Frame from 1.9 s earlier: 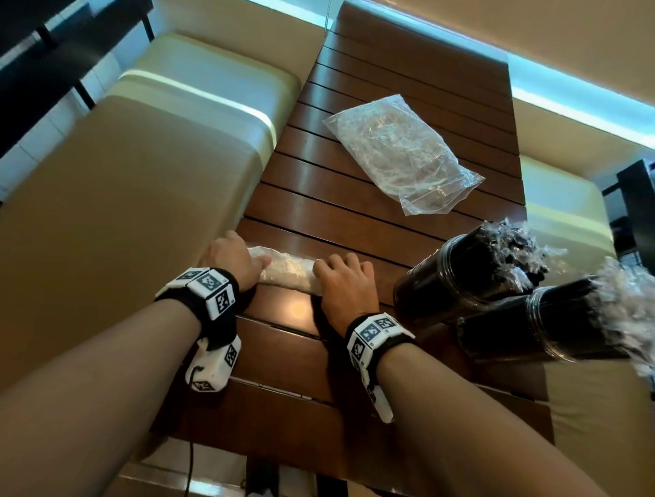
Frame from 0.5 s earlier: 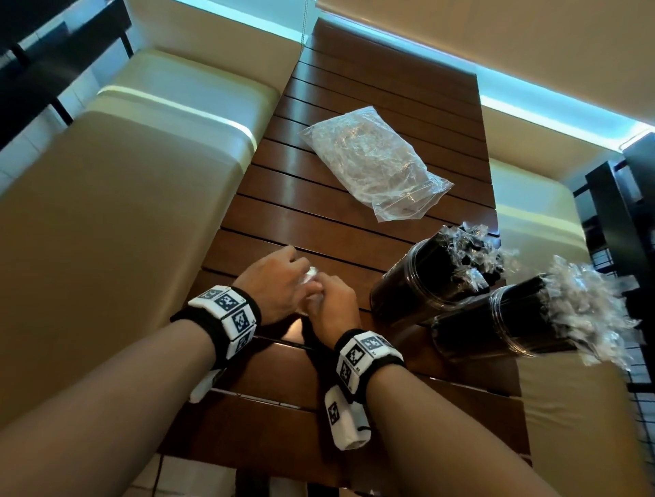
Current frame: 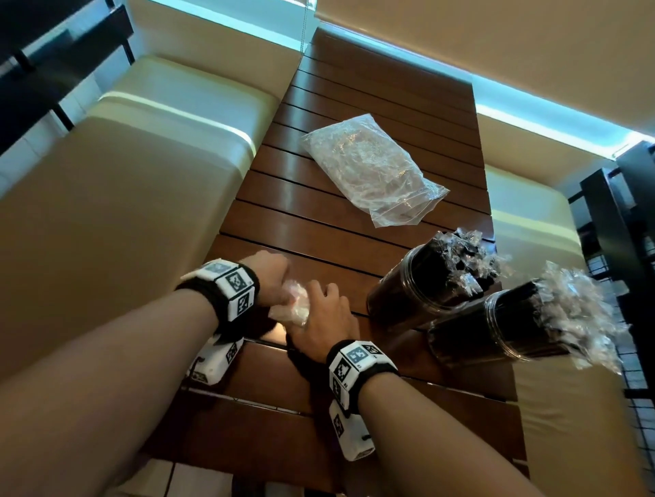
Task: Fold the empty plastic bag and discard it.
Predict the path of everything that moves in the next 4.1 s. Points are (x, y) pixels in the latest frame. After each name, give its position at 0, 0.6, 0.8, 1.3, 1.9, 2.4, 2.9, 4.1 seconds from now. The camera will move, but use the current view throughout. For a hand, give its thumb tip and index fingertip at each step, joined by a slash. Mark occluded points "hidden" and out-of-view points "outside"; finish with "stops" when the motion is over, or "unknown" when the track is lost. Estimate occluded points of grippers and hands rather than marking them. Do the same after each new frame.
small rolled-up clear plastic bag: (293, 304) (301, 325) (306, 329) (313, 317) (275, 308) (285, 371) (327, 296) hidden
large clear plastic bag: (374, 172) (374, 172) (372, 170) (341, 214) (231, 278) (254, 299) (288, 228) (271, 268)
left hand: (291, 295)/(282, 283) (385, 253)/(401, 226) (384, 250)/(391, 221) (307, 226)/(316, 202) (271, 343)/(256, 344) (203, 284)/(192, 273) (243, 273)/(270, 250) (221, 349)/(232, 333)
right hand: (285, 322)/(304, 291) (288, 344)/(307, 312) (291, 342)/(311, 320) (306, 326)/(318, 295) (267, 326)/(272, 290) (277, 377)/(286, 350) (313, 294)/(328, 280) (320, 335)/(317, 321)

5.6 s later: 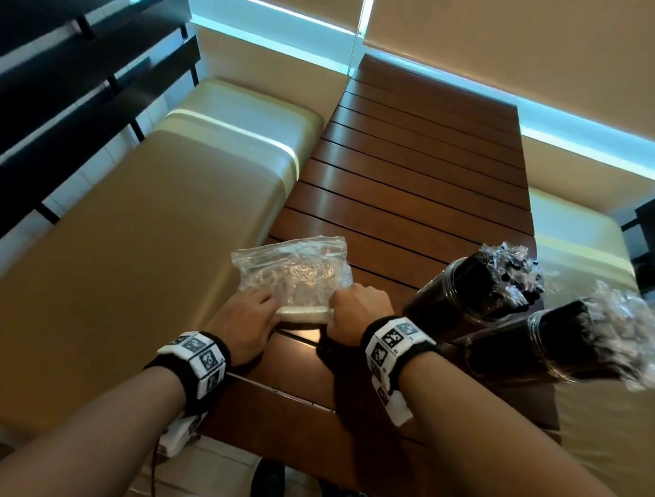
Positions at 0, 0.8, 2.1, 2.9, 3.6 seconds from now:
large clear plastic bag: (297, 281) (300, 287) (292, 294) (313, 304) (299, 267)
left hand: (278, 324)/(278, 313) (281, 326)/(279, 312) (277, 283)/(255, 267) (302, 297)/(279, 282) (282, 223)/(288, 262)
right hand: (332, 316)/(336, 313) (323, 310)/(324, 304) (295, 321)/(300, 302) (313, 338)/(308, 318) (280, 299)/(300, 258)

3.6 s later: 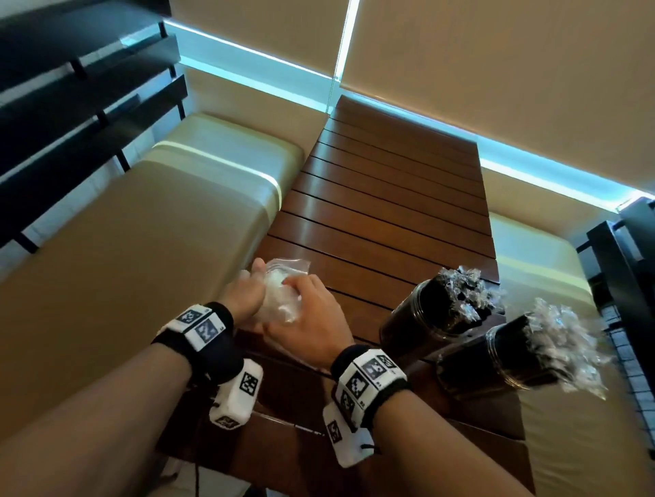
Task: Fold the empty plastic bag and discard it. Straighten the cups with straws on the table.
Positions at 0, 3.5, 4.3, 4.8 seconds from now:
cup of black wrapped straws: (435, 313) (435, 313) (436, 303) (397, 243)
cup of straws with bushy clear wrappers: (515, 355) (515, 355) (502, 325) (457, 258)

